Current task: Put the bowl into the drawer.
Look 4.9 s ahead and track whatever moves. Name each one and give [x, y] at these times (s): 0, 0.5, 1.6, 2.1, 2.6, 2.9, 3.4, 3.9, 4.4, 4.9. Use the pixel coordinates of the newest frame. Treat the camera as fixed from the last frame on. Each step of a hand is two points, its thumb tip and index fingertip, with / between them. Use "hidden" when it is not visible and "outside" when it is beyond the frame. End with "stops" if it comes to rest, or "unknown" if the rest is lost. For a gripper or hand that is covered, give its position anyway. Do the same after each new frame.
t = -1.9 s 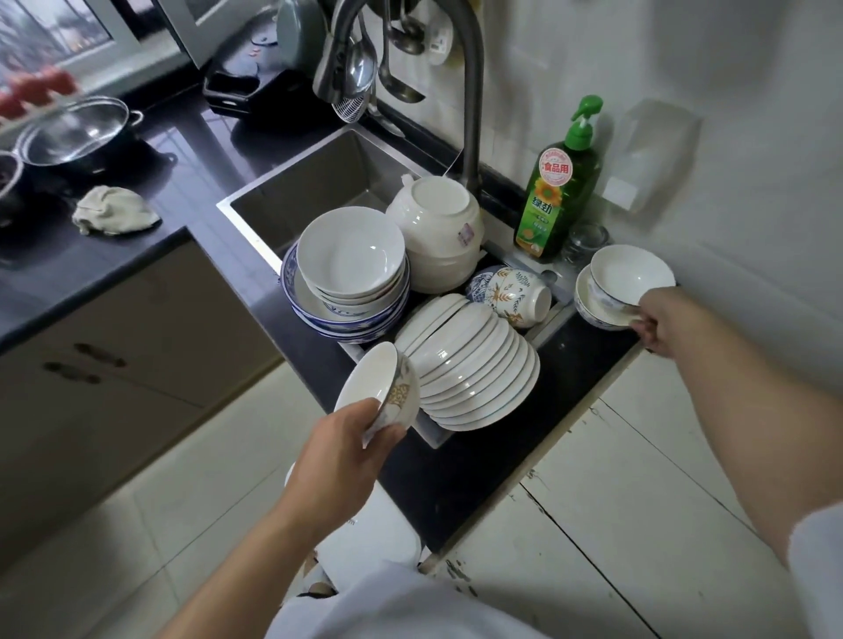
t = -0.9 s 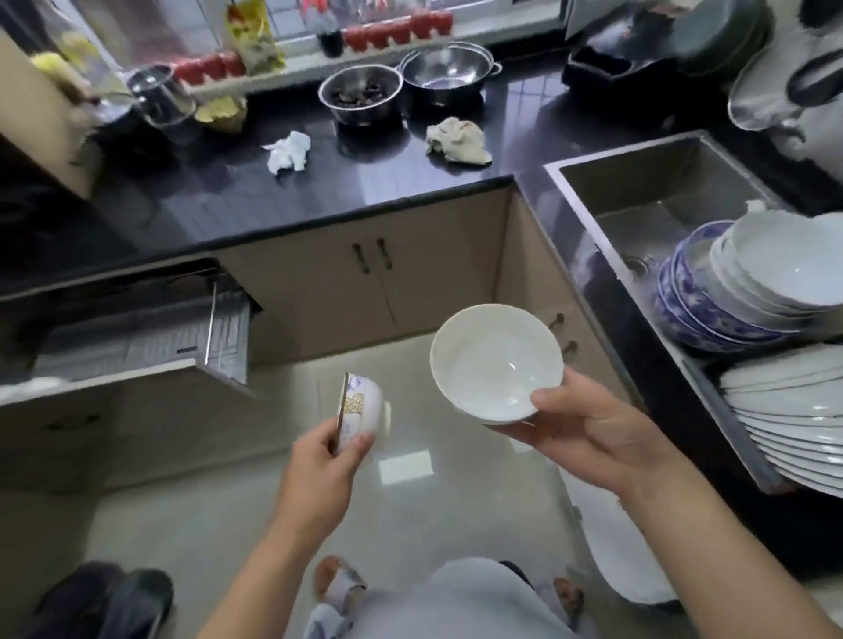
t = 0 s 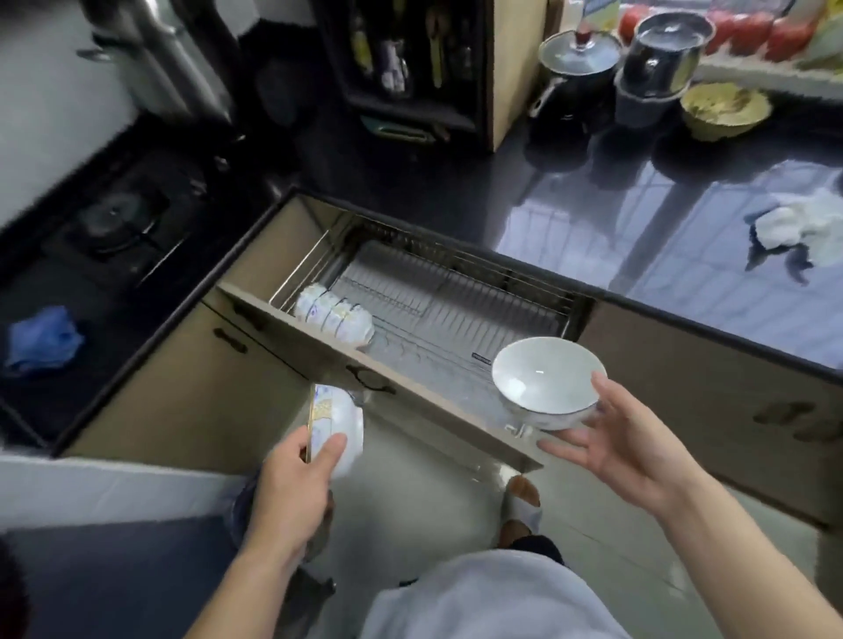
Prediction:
small bowl with gold and blue pattern: [335, 428] [285, 284] [314, 271] [338, 280] [373, 309] [399, 335] [379, 326] [382, 332] [380, 338] [385, 338]
small bowl with gold and blue pattern: [548, 382] [396, 293] [365, 326] stops
left hand: [341, 436]/[344, 448] [292, 290]/[294, 282] [319, 278]/[319, 281] [335, 285]/[338, 283] [372, 322]/[359, 323] [320, 297]/[325, 298] [318, 290]/[322, 297] [318, 290]/[320, 299] [320, 293]/[323, 300] [357, 292]/[358, 303]
right hand: [584, 382]/[558, 380] [410, 285]/[408, 288] [346, 325]/[369, 323] [361, 282]/[370, 288] [375, 308]/[386, 316] [387, 330]/[409, 329] [360, 322]/[384, 323] [362, 331]/[386, 328] [367, 320]/[383, 330] [439, 331]/[450, 328]

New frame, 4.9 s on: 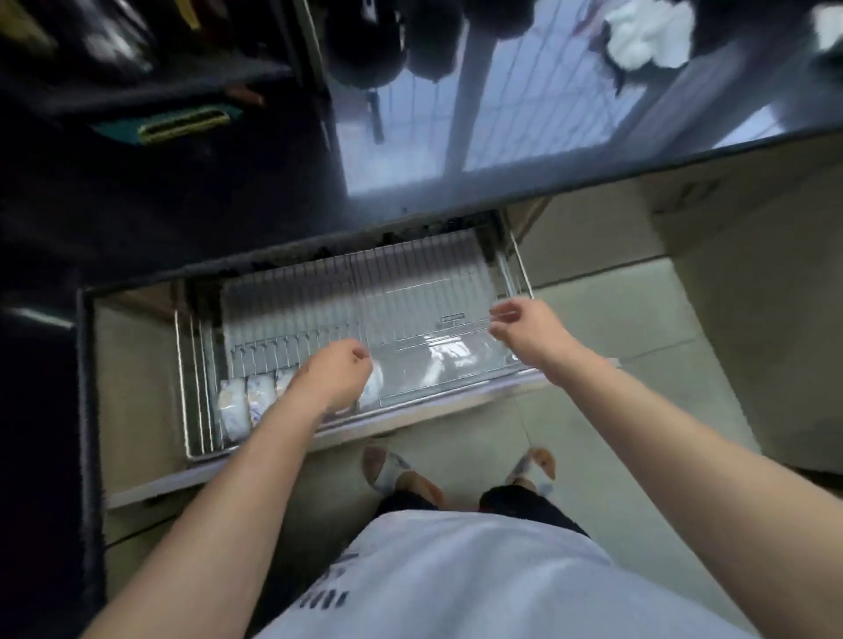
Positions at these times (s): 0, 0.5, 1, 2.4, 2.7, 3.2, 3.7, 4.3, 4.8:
small bowl with gold and blue pattern: hidden outside outside outside outside outside outside outside [535, 307]
left hand: [368, 355]/[374, 364] outside outside outside outside outside outside outside [481, 423]/[473, 400]
right hand: [494, 329]/[494, 317] outside outside outside outside outside outside outside/[816, 465] [525, 299]/[506, 293]

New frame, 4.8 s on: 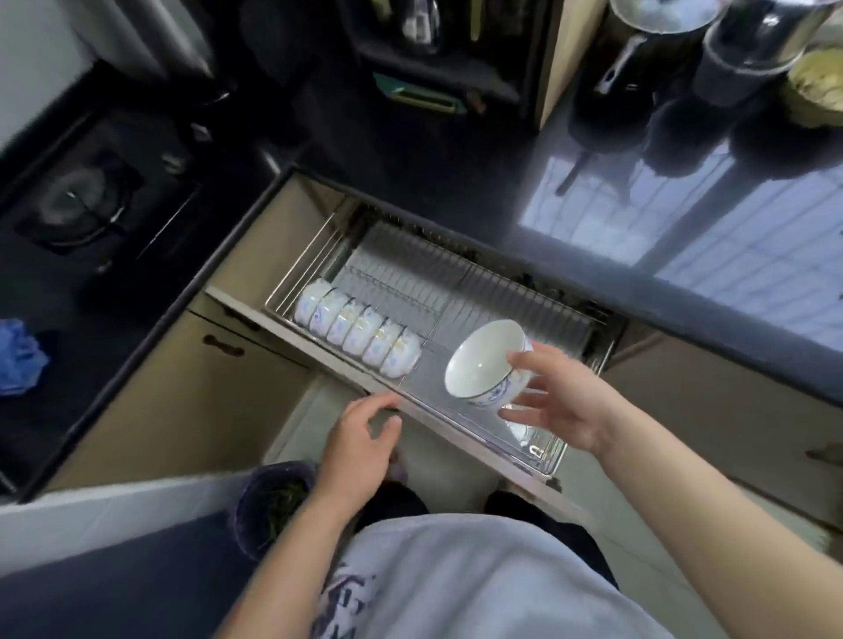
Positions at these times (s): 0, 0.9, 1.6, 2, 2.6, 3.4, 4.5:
small bowl with gold and blue pattern: [489, 364] [420, 353] stops
left hand: [399, 422]/[408, 402] [320, 330]/[323, 344] [323, 328]/[319, 346] [322, 329]/[319, 347] [485, 321]/[487, 330] unknown
right hand: [506, 365]/[503, 354] [403, 351]/[420, 350] [404, 343]/[436, 349] [406, 338]/[439, 347] [564, 398]/[587, 396] unknown

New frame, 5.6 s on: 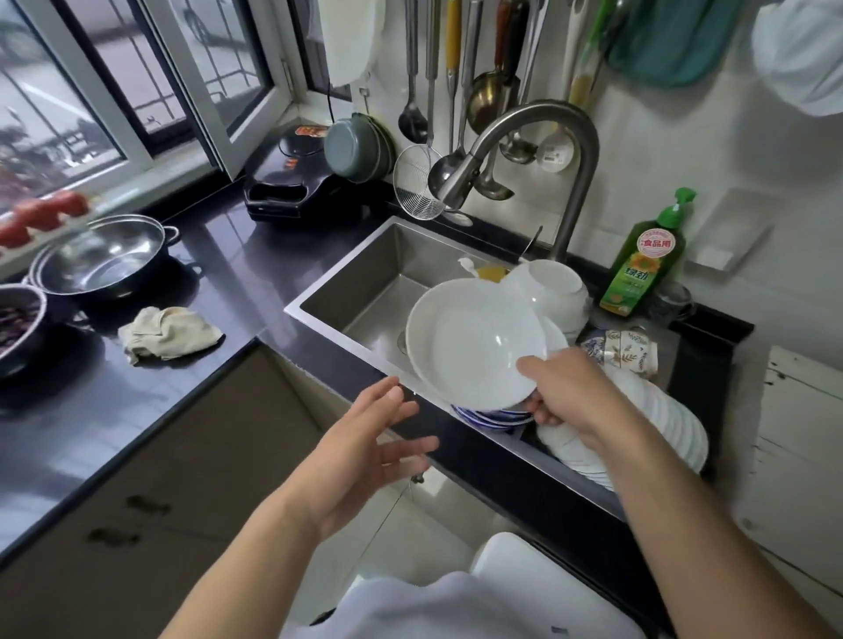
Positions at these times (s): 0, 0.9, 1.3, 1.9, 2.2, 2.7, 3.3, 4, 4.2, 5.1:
plain white bowl: [476, 343] [352, 466] [351, 466] outside outside hidden outside outside outside outside
plain white bowl: [553, 336] [516, 348] [523, 339] [266, 458] outside outside outside outside outside hidden
left hand: [410, 389]/[415, 384] [357, 511]/[343, 468] [354, 514]/[343, 474] outside outside unknown
right hand: [525, 368]/[522, 388] [555, 379]/[556, 391] [566, 359]/[560, 366] [323, 468]/[319, 460] outside outside outside outside outside outside

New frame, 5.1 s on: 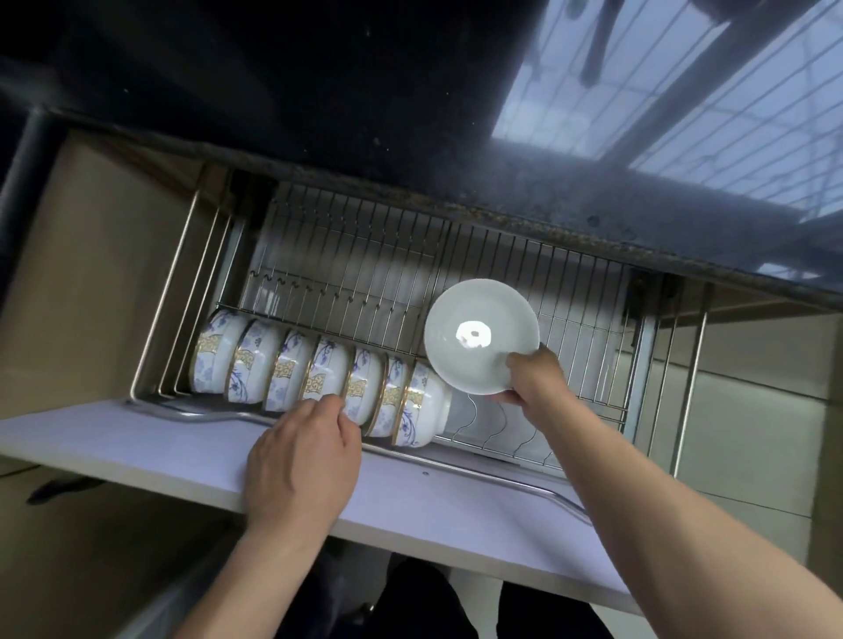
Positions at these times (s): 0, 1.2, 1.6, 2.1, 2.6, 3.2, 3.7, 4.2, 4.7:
plain white bowl: [482, 336] [434, 306] stops
left hand: [337, 411]/[341, 412] outside unknown
right hand: [509, 362]/[505, 340] outside unknown

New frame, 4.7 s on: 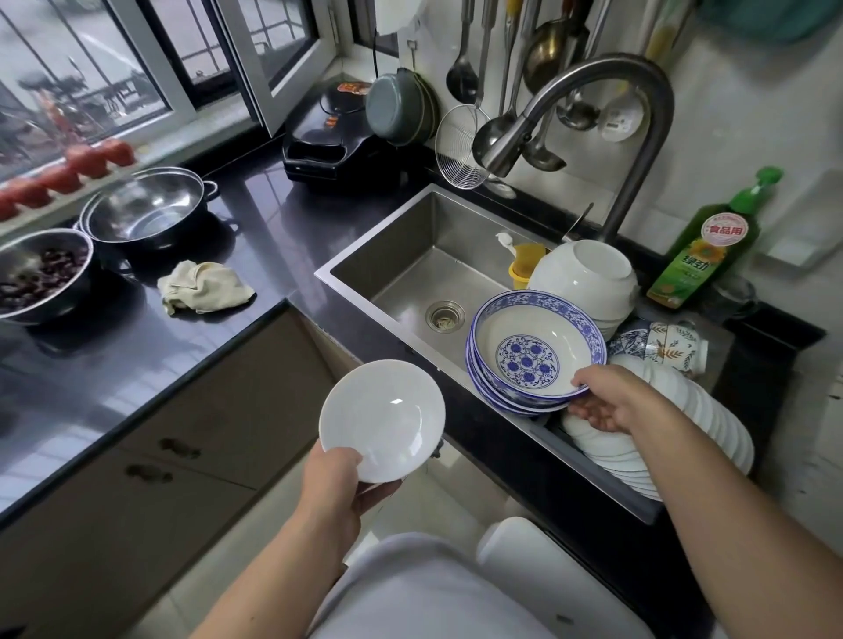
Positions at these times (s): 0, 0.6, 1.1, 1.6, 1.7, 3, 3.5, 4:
plain white bowl: [382, 420] [260, 493] outside outside outside outside outside outside
large blue-and-white patterned bowl: [539, 347] [405, 366] outside outside outside outside stops
left hand: [361, 465]/[357, 419] [257, 561]/[248, 519] outside outside outside outside outside outside
right hand: [579, 388]/[577, 395] [447, 405]/[441, 396] outside outside outside outside outside outside

